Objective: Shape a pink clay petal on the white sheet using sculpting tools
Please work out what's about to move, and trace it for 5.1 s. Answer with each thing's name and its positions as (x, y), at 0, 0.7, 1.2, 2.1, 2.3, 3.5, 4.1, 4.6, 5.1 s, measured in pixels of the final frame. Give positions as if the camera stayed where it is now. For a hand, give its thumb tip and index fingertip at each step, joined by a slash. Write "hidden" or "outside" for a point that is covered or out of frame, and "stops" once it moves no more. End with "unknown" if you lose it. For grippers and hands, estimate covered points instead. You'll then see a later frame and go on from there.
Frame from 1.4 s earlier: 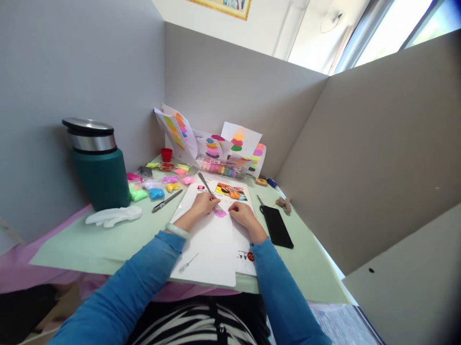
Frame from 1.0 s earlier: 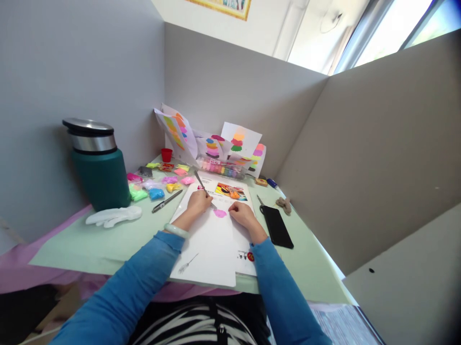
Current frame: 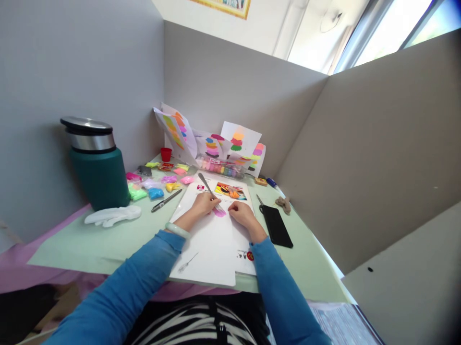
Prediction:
left hand: (219, 200)/(216, 207) (215, 199)/(213, 206) (214, 200)/(212, 207) (211, 196)/(209, 203) (212, 195)/(209, 203) (213, 196)/(210, 205) (214, 198)/(211, 205) (213, 198)/(210, 204) (216, 201)/(215, 205)

